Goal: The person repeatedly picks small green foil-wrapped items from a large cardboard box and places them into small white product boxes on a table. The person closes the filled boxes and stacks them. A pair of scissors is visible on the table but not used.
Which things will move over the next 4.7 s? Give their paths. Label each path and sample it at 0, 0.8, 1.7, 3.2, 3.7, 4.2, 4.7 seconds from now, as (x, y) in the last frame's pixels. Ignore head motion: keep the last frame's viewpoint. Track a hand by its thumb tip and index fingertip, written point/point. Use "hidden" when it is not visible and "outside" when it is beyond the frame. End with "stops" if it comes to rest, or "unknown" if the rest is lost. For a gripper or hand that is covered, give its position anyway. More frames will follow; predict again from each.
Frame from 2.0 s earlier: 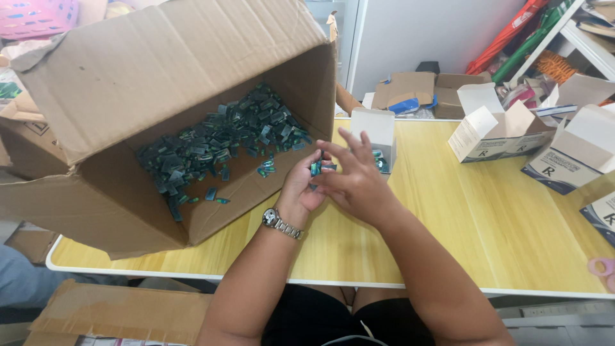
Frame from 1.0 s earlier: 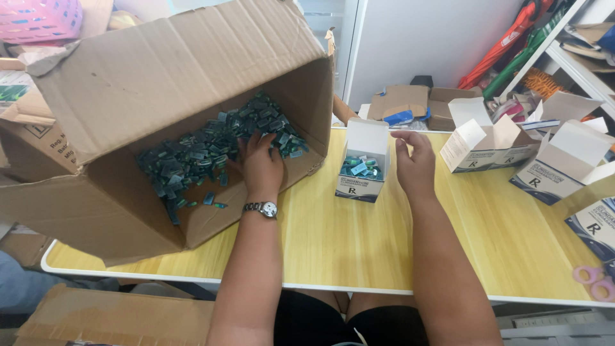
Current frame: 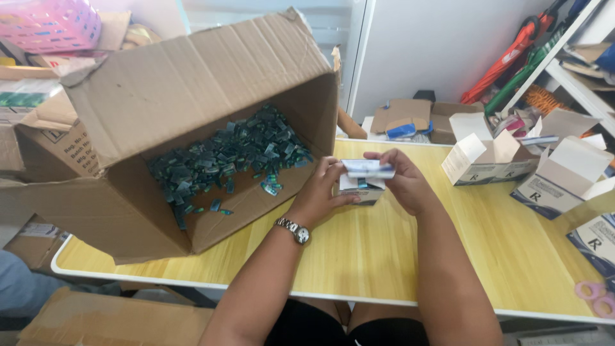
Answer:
left hand: (357, 201)/(346, 171) (357, 193)/(357, 165) (351, 181)/(354, 176) (351, 181)/(353, 172) (352, 184)/(354, 178) (353, 193)/(353, 182) (352, 193)/(351, 185)
right hand: (379, 173)/(378, 161) (367, 189)/(372, 182) (368, 188)/(369, 185) (365, 185)/(366, 181) (365, 181)/(368, 177) (370, 187)/(367, 178) (376, 189)/(377, 186)

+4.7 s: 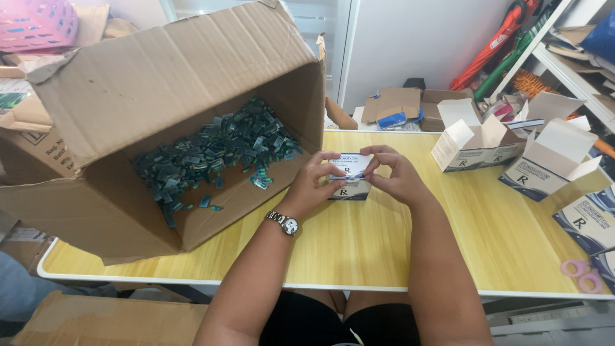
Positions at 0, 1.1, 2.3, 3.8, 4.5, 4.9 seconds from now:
white and blue Rx product box: (350, 177) (385, 187) (554, 217) stops
white and blue Rx product box: (459, 149) (459, 149) (375, 148) (359, 161) stops
left hand: (344, 184)/(343, 176) (355, 206)/(352, 169) (354, 193)/(373, 166) (234, 162)/(185, 154) (213, 151)/(160, 148) (245, 152)/(213, 134)
right hand: (368, 179)/(369, 177) (389, 202)/(413, 184) (360, 178)/(365, 162) (374, 163)/(398, 138) (376, 161)/(387, 145) (372, 163)/(381, 146)

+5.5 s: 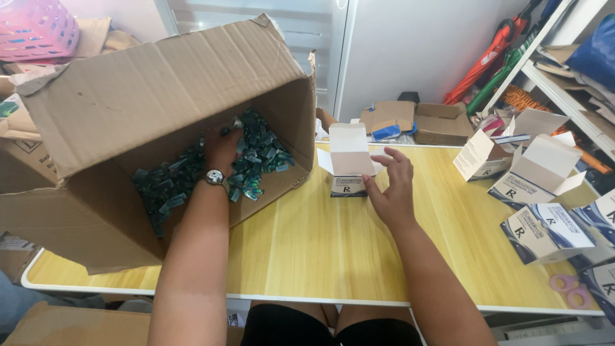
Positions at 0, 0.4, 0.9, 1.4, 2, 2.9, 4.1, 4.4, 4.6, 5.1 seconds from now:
white and blue Rx product box: (350, 173) (350, 173) (369, 169) stops
handful of green foil packets: (231, 129) (285, 172) (316, 196) (315, 205) (307, 207) (298, 211) (308, 215) stops
single green foil packet: hidden hidden hidden hidden hidden hidden (334, 201) (371, 161) (401, 128) (396, 144)
left hand: (242, 129)/(235, 124) (289, 165)/(290, 159) (325, 203)/(324, 194) (326, 217)/(333, 199) (310, 200)/(323, 185) (312, 199)/(319, 192) (318, 193)/(317, 191) (315, 186)/(318, 181) stops
right hand: (365, 177)/(374, 159) (365, 177)/(374, 158) (373, 179)/(380, 171) (356, 185)/(357, 179) (329, 218)/(325, 195) (332, 213)/(333, 207) (335, 205)/(333, 199) (361, 180)/(345, 170) (401, 137)/(401, 127) (398, 151)/(401, 148)

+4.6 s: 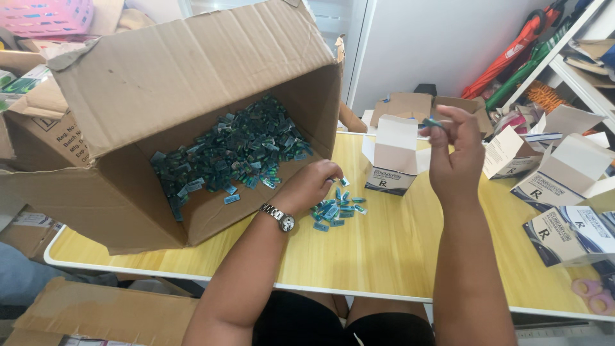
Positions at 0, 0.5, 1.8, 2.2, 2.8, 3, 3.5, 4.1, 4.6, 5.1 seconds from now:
white and blue Rx product box: (392, 168) (392, 168) (385, 172) (386, 157) (385, 154) (388, 167) stops
single green foil packet: (431, 123) (423, 140) (407, 150) (400, 149) hidden hidden hidden hidden hidden hidden
left hand: (333, 179)/(338, 175) (333, 176)/(340, 171) (365, 189)/(366, 160) (362, 177)/(364, 173) (353, 173)/(348, 149) (343, 191)/(341, 177) (335, 193)/(338, 192) (336, 184)/(342, 177) (352, 174)/(354, 159) (340, 204)/(333, 199)
right hand: (431, 133)/(432, 122) (424, 147)/(428, 144) (416, 152)/(417, 150) (410, 155)/(412, 152) (386, 172)/(393, 166) (389, 178)/(396, 166) (358, 207)/(345, 196) (373, 173)/(378, 154) (360, 172)/(361, 164) (377, 166)/(380, 162)

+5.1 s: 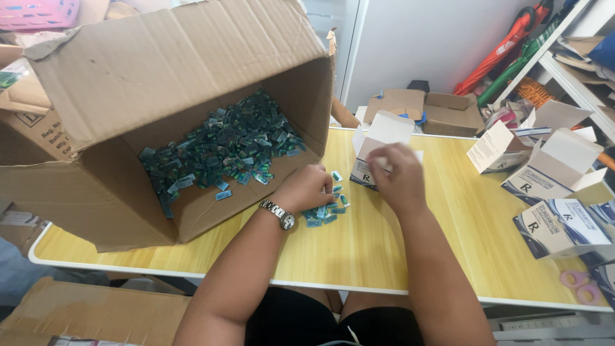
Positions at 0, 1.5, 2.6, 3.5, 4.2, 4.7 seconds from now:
left hand: (333, 200)/(326, 195) (334, 193)/(332, 187) (334, 185)/(340, 181) (316, 189)/(324, 187) (334, 208)/(329, 195) (337, 191)/(334, 189)
right hand: (369, 161)/(372, 157) (372, 167)/(378, 153) (364, 163)/(362, 156) (369, 158)/(371, 143) (384, 152)/(387, 135) (338, 200)/(339, 188)

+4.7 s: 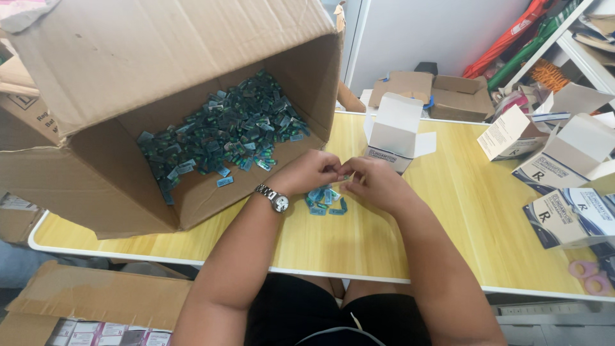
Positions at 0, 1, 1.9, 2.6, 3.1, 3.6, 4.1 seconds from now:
pink-handled scissors: (589, 276) (589, 276) (584, 272) (497, 251) (409, 231) (383, 221) (386, 193)
left hand: (342, 178)/(339, 176) (350, 170)/(350, 167) (344, 176)/(348, 167) (343, 180)/(346, 170) (363, 203)/(378, 172) (366, 219)/(363, 211) (355, 191)/(351, 186)
right hand: (343, 187)/(344, 175) (350, 182)/(351, 167) (560, 261)/(581, 268) (511, 266)/(530, 250) (402, 256)/(389, 226) (370, 192)/(365, 176) (375, 176)/(371, 176)

